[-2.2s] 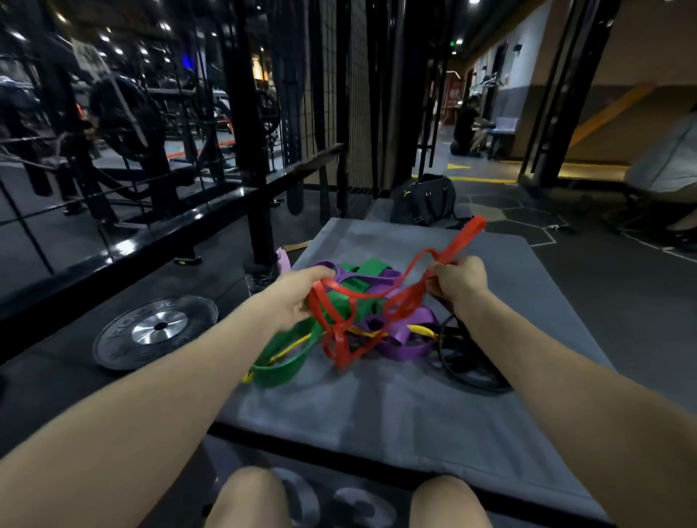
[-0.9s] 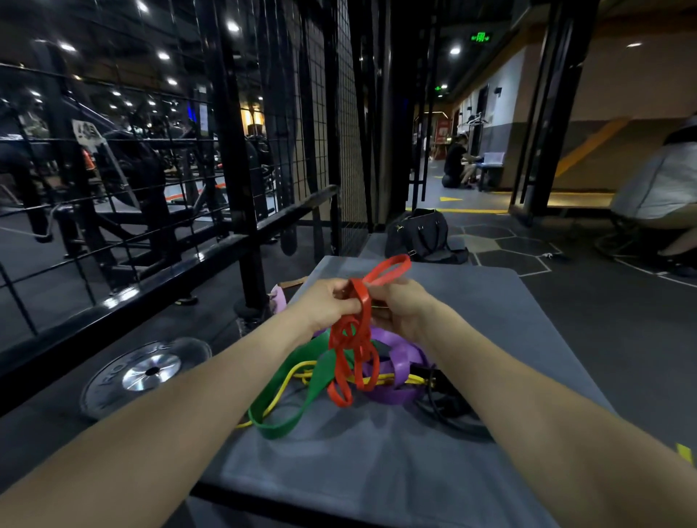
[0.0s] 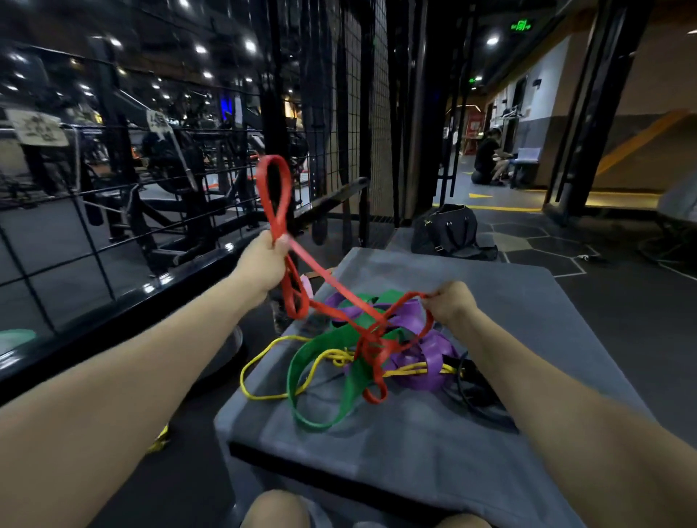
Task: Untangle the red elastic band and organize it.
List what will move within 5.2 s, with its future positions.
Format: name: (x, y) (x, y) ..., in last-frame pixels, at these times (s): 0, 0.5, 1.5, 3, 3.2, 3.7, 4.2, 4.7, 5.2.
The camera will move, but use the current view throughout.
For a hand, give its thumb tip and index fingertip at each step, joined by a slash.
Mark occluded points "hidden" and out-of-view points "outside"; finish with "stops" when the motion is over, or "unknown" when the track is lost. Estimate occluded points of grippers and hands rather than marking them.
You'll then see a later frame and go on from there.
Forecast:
red elastic band: (338, 299) (307, 338) (303, 313) (368, 294) (322, 322) (305, 386) (299, 390) (338, 363) (319, 385)
left hand: (284, 234)/(289, 247) (278, 267)/(280, 274) (289, 257)/(299, 258) (350, 278)/(361, 281) (311, 291)/(319, 298) (275, 364)/(269, 359) (358, 411)/(352, 382) (359, 318)/(357, 321) (312, 351)/(278, 332)
right hand: (424, 302)/(427, 311) (433, 331)/(433, 330) (343, 412)/(345, 391) (377, 279)/(380, 275) (368, 324)/(369, 319) (362, 379)/(361, 361) (365, 399)/(369, 388) (358, 361)/(360, 354) (355, 334)/(364, 344)

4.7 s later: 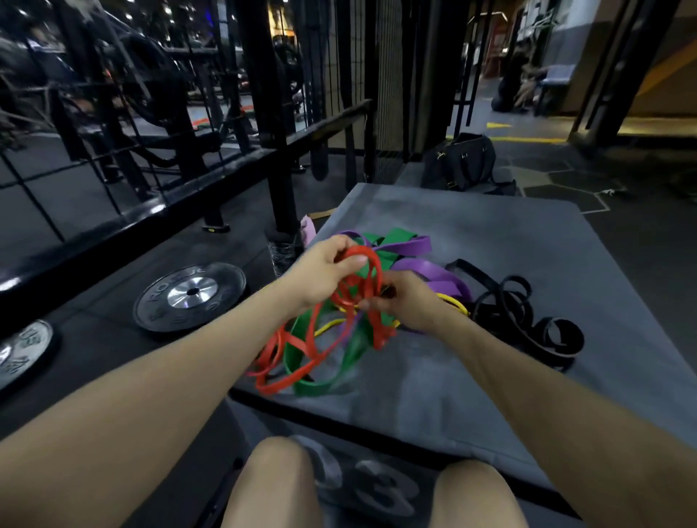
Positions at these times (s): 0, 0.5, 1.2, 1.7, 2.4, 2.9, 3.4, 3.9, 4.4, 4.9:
red elastic band: (338, 310) (317, 334) (280, 360) (276, 367) (268, 378) (294, 325) (483, 172) (595, 183) (552, 253) (559, 253)
left hand: (362, 259)/(359, 263) (309, 297)/(271, 277) (266, 354)/(273, 353) (260, 369)/(275, 357) (237, 370)/(241, 364) (256, 312)/(258, 305) (446, 144)/(445, 141) (562, 159)/(554, 164) (527, 236)/(520, 232) (520, 254)/(516, 249)
right hand: (361, 308)/(363, 301) (358, 278)/(367, 289) (267, 353)/(294, 349) (269, 358)/(280, 352) (258, 379)/(272, 350) (283, 323)/(296, 317) (482, 159)/(505, 140) (588, 158)/(604, 160) (547, 236)/(566, 244) (567, 262)/(572, 264)

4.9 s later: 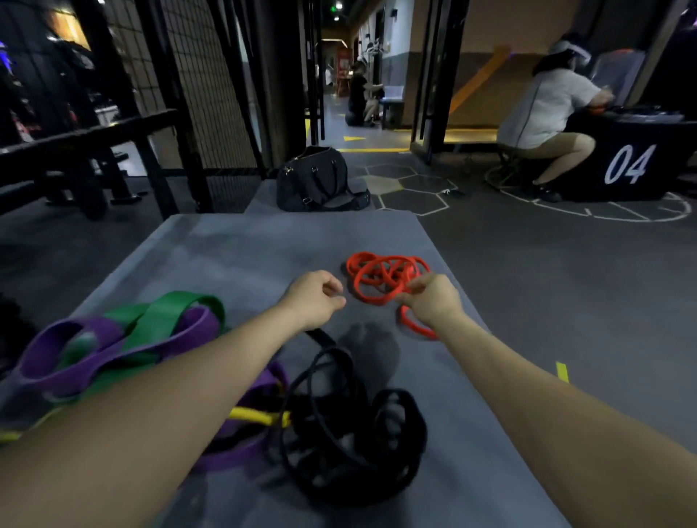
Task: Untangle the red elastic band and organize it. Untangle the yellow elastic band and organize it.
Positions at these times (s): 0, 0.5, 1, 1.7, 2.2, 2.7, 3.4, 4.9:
yellow elastic band: (253, 417) (80, 414) (94, 418) (109, 408) (99, 415) (112, 411) (216, 361) (220, 333)
purple elastic band: (174, 365) (174, 365) (174, 365) (178, 374) (166, 385) (166, 385) (166, 385) (23, 474)
black elastic band: (348, 430) (326, 422) (356, 412) (410, 373) (393, 422) (363, 463) (329, 462) (329, 462)
left hand: (343, 298)/(340, 291) (256, 426)/(255, 393) (173, 523)/(177, 515) (139, 453)/(169, 429) (209, 419)/(202, 435) (111, 503)/(150, 438) (94, 414)/(112, 399) (127, 471)/(109, 390)
right hand: (398, 296)/(404, 296) (309, 395)/(336, 361) (318, 441)/(316, 388) (420, 327)/(433, 296) (375, 407)/(378, 366) (299, 392)/(322, 339) (196, 359)/(194, 372) (166, 253)/(142, 293)

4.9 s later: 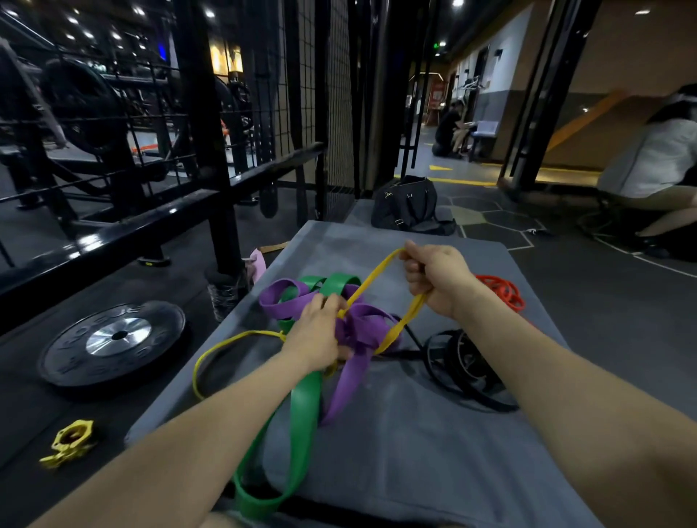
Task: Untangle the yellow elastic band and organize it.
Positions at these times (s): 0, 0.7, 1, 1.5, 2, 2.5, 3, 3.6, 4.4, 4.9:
yellow elastic band: (354, 308) (351, 361) (337, 367) (335, 371) (345, 363) (324, 356) (303, 356) (306, 339) (304, 313) (258, 366)
purple elastic band: (346, 327) (332, 337) (332, 337) (332, 337) (332, 337) (332, 337) (334, 352) stops
green elastic band: (300, 386) (302, 367) (291, 348) (280, 330) (272, 364) stops
left hand: (351, 354)/(342, 312) (334, 401)/(306, 343) (293, 377)/(302, 322) (293, 347)/(310, 305) (328, 363)/(325, 364) (307, 284)/(308, 296) (306, 273)/(322, 267) (305, 303)/(303, 299) (263, 248)/(264, 277) (225, 275)/(237, 302)
right hand: (405, 244)/(400, 259) (389, 322)/(402, 318) (360, 336)/(355, 318) (353, 332)/(353, 326) (381, 349)/(369, 340) (368, 351)/(369, 337) (338, 352)/(338, 342) (352, 275)/(350, 291) (361, 286)/(371, 294) (249, 398)/(250, 378)

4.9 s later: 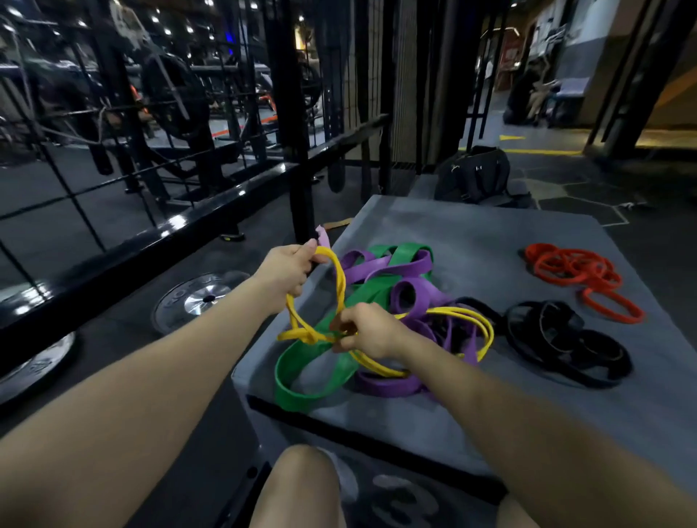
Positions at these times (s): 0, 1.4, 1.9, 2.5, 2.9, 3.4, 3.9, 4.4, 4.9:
yellow elastic band: (343, 321) (363, 345) (391, 338) (450, 267) (473, 238) (511, 261) (465, 218) (479, 202) (562, 211)
purple elastic band: (408, 310) (425, 313) (447, 307) (602, 330) stops
left hand: (313, 237)/(325, 262) (410, 298)/(406, 280) (422, 290)/(414, 271) (483, 209)/(482, 225) (429, 255)/(436, 256) (506, 309)/(508, 303) (432, 148)/(441, 152) (475, 131)/(483, 134) (530, 144)/(538, 158)
right hand: (335, 349)/(334, 333) (466, 310)/(472, 307) (475, 279)/(484, 286) (516, 110)/(516, 122) (602, 109)/(602, 127) (598, 123)/(594, 134) (493, 217)/(496, 225) (529, 158)/(517, 196) (556, 182)/(565, 190)

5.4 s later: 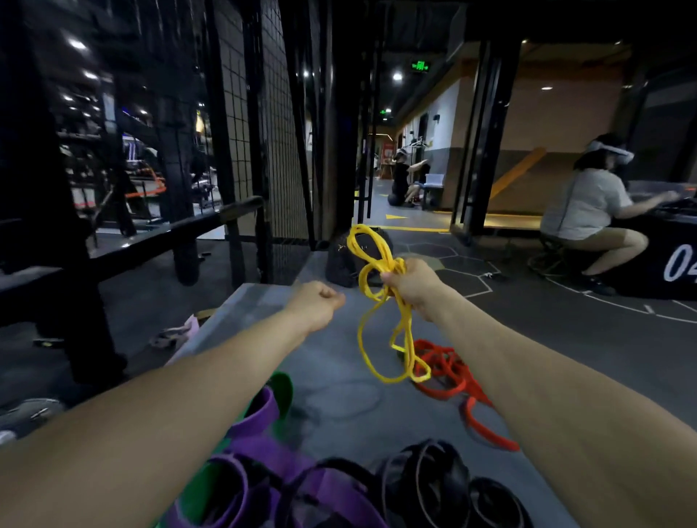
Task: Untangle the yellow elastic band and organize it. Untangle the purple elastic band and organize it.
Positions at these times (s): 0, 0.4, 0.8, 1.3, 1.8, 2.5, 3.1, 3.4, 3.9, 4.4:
yellow elastic band: (388, 299) (368, 309) (366, 344) (372, 345) stops
purple elastic band: (267, 468) (267, 468) (267, 468) (267, 468) (258, 487) (285, 478) (282, 481) (269, 485) (264, 489) (261, 496)
black elastic band: (436, 490) (436, 490) (436, 490) (436, 490) (436, 490) (457, 489) outside outside outside outside
left hand: (344, 295)/(341, 300) (337, 313)/(333, 316) (317, 333)/(314, 331) (271, 386)/(269, 379) outside outside/(276, 494) outside outside outside outside
right hand: (381, 274)/(386, 282) (361, 301)/(369, 301) (373, 335)/(390, 337) (330, 380)/(347, 364) outside (358, 498)/(357, 458) outside/(381, 526) outside outside outside

